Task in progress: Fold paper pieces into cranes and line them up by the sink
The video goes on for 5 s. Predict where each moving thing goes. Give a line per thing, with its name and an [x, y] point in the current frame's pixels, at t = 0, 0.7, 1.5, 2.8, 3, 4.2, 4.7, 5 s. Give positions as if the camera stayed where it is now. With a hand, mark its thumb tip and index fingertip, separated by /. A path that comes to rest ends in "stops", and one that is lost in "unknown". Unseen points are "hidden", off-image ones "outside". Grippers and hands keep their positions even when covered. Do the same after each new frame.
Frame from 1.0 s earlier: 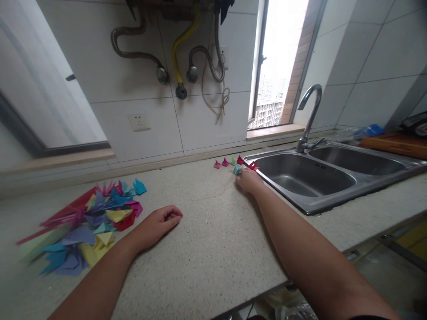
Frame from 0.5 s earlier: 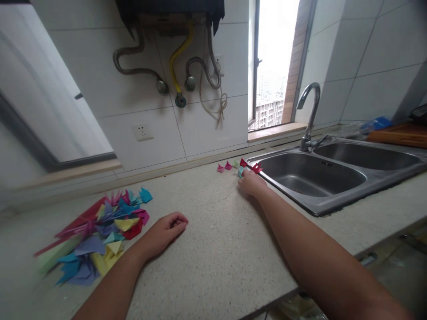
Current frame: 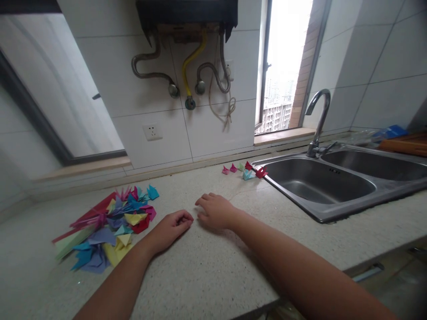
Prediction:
magenta paper crane: [149, 212] [149, 212] [149, 212] [153, 214] [160, 212] [180, 214] [179, 212] [181, 210]
left hand: [192, 222]/[193, 223] [190, 222]/[191, 218] [185, 222]/[189, 215] [151, 216]/[155, 204] [158, 214]/[162, 206] [177, 210]/[176, 213] [177, 208]/[177, 214] [176, 203]/[176, 210]
right hand: [199, 215]/[197, 206] [191, 222]/[189, 208] [196, 213]/[193, 208] [197, 211]/[194, 208] [196, 211]/[194, 208] [187, 219]/[182, 208] [180, 216]/[180, 207] [184, 203]/[185, 204]

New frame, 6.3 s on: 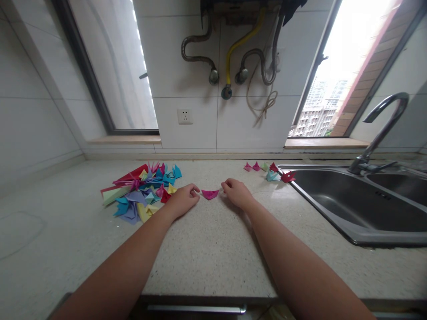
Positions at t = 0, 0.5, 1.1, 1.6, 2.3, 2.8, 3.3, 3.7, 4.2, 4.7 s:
right hand: [223, 184]/[224, 190] [223, 187]/[223, 192] [219, 190]/[219, 192] [219, 190]/[218, 192] [218, 193]/[217, 193] [218, 192]/[217, 192] [219, 195]/[217, 193] [217, 197]/[215, 195] [217, 196]/[214, 194] [217, 192]/[216, 191]

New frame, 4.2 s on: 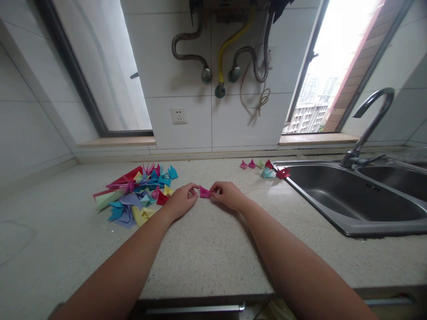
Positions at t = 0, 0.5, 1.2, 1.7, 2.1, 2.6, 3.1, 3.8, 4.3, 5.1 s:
magenta paper crane: [205, 192] [207, 188] [208, 189] [208, 189] [208, 189] [208, 189] [208, 189] [208, 189] [208, 188] [213, 186]
left hand: [198, 195]/[201, 189] [198, 196]/[201, 189] [199, 196]/[201, 190] [199, 196]/[201, 193] [199, 197]/[201, 194] [199, 197]/[201, 195] [199, 197]/[201, 196] [201, 201]/[202, 198] stops
right hand: [213, 195]/[210, 194] [213, 191]/[213, 190] [214, 190]/[213, 190] [214, 190]/[213, 190] [215, 190]/[213, 189] [215, 190]/[213, 189] [214, 190]/[213, 189] [214, 190]/[213, 189] [215, 190]/[213, 189] [223, 183]/[220, 181]

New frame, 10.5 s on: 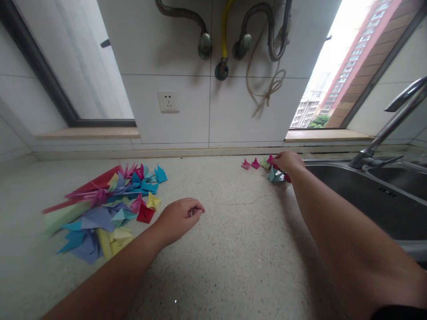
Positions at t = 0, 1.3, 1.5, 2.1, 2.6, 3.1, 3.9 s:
yellow paper crane: [153, 202] [153, 202] [153, 202] [153, 202] [155, 202] [156, 202] [190, 207]
left hand: [199, 212]/[203, 213] [200, 214]/[203, 215] [200, 215]/[204, 215] [203, 222]/[206, 220] [173, 204]/[175, 195] [159, 209]/[155, 202] [181, 210]/[185, 208]

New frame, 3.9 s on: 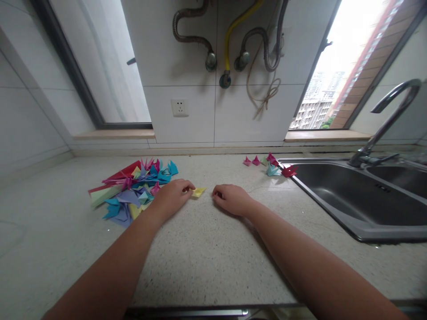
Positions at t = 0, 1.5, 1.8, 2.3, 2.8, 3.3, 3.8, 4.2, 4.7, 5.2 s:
yellow paper crane: [198, 192] [205, 187] [205, 183] [204, 181] [203, 181] [203, 181] [202, 180] [202, 181] [204, 181] [252, 146]
left hand: [192, 191]/[194, 191] [198, 182]/[199, 179] [198, 181]/[197, 175] [197, 181]/[197, 177] [197, 181]/[198, 177] [200, 185]/[199, 177] [200, 186]/[201, 178] [200, 183]/[200, 177] [197, 179]/[199, 177] [203, 186]/[204, 191]
right hand: [216, 197]/[215, 197] [214, 184]/[216, 185] [215, 182]/[215, 182] [213, 184]/[215, 182] [213, 185]/[214, 183] [213, 186]/[213, 183] [213, 185]/[214, 183] [215, 187]/[212, 186] [216, 187]/[213, 186] [258, 150]/[258, 150]

